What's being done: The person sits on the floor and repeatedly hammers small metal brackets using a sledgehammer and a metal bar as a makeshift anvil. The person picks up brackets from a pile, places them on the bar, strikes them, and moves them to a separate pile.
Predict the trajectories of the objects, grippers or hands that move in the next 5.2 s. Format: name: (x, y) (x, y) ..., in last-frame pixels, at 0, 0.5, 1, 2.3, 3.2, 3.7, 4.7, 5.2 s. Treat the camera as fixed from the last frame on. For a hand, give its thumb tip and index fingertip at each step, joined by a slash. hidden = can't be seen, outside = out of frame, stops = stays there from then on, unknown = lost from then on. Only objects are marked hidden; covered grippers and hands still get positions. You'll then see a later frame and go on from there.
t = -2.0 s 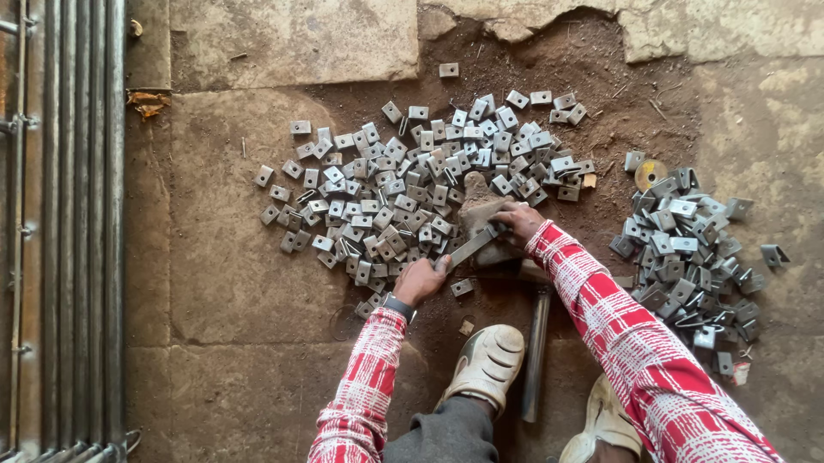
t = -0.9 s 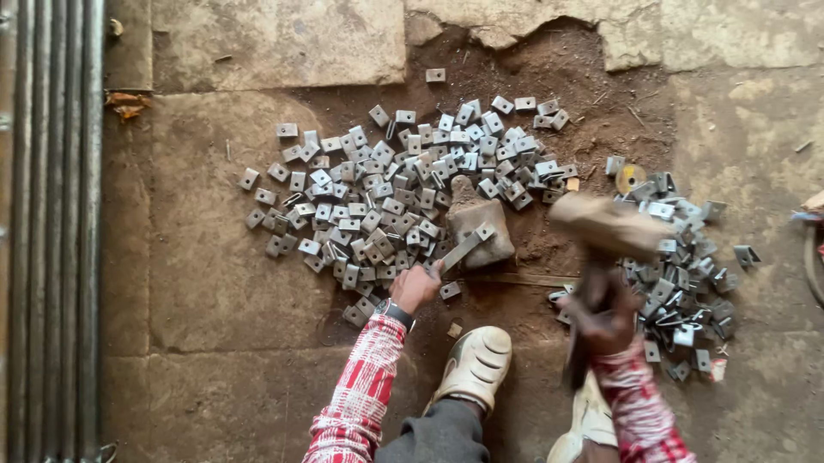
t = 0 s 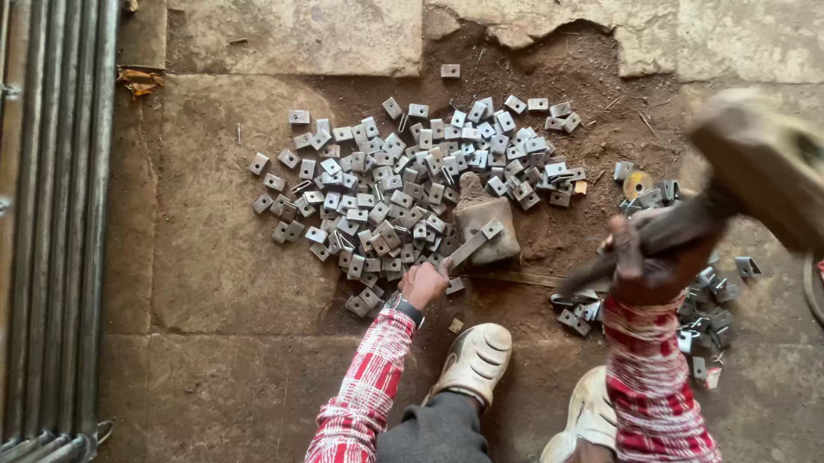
sledgehammer with metal handle: (715, 199) (584, 215) (546, 218) (529, 315) stops
flat metal bar: (467, 248) (466, 251) (463, 242) (415, 222) (419, 247) (429, 255) (437, 264) (462, 261)
small folded metal bracket: (492, 229) (490, 230) (489, 221) (424, 187) hidden hidden hidden hidden
left hand: (448, 257)/(432, 274) (448, 255)/(433, 269) (449, 257)/(434, 267) (409, 254)/(405, 258) (401, 278)/(399, 279) (406, 281)/(403, 286) (414, 283)/(411, 281) (444, 294)/(436, 312)
right hand: (566, 242)/(619, 205) (555, 249)/(586, 221) (531, 251)/(550, 236) (523, 322)/(534, 319) (587, 297)/(599, 289) (588, 301)/(592, 279) (599, 287)/(606, 272) (576, 285)/(581, 278)

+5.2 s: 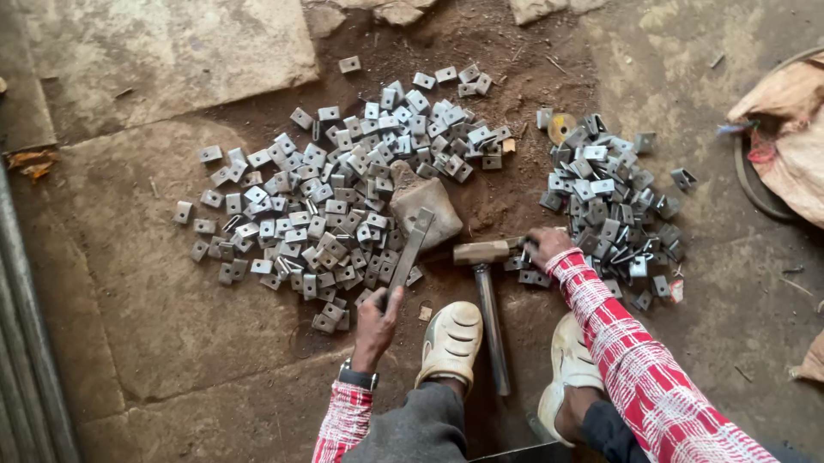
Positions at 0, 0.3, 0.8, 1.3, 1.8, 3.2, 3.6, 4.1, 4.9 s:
sledgehammer with metal handle: (485, 287) (485, 287) (485, 287) (485, 287) (485, 287) (485, 287) (489, 286) (506, 246) (518, 173)
flat metal bar: (408, 255) (440, 228) (419, 239) (526, 235) (420, 251) (413, 238) stops
small folded metal bracket: hidden hidden hidden (562, 197) (435, 213) stops
left hand: (398, 291)/(396, 310) (461, 278)/(448, 278) (446, 282)/(444, 277) (515, 280)/(501, 258) (411, 289)/(411, 297) (395, 255)/(388, 282) stops
right hand: (529, 246)/(532, 237) (517, 249)/(517, 233) (533, 237)/(526, 240) (593, 224)/(595, 222) (517, 246)/(520, 222) (449, 212)/(445, 197) (485, 298)/(500, 281) (501, 277)/(506, 247) (500, 220)/(519, 192)

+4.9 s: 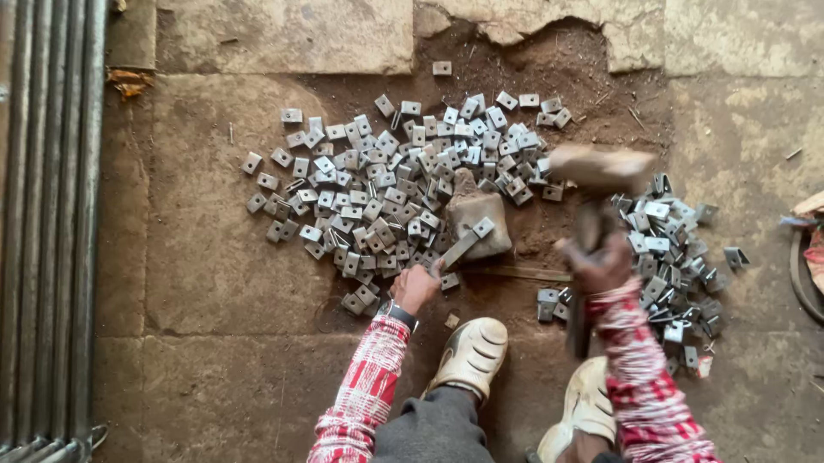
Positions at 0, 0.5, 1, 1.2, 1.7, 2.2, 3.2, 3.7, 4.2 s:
sledgehammer with metal handle: (594, 206) (518, 235) (551, 230) (544, 223) (519, 243) (578, 261) (674, 203) (577, 212) (561, 225)
left hand: (441, 259)/(423, 275) (441, 256)/(427, 270) (442, 258)/(430, 284) (442, 258)/(428, 274) (445, 257)/(429, 273) (450, 266)/(434, 272) (450, 269)/(437, 274) stops
right hand: (561, 246)/(583, 224) (507, 263)/(533, 227) (522, 241)/(548, 220) (533, 251)/(558, 227) (517, 276)/(539, 251) (548, 282)/(569, 272) (597, 234)/(626, 217) (547, 254)/(584, 224) (543, 257)/(570, 237)

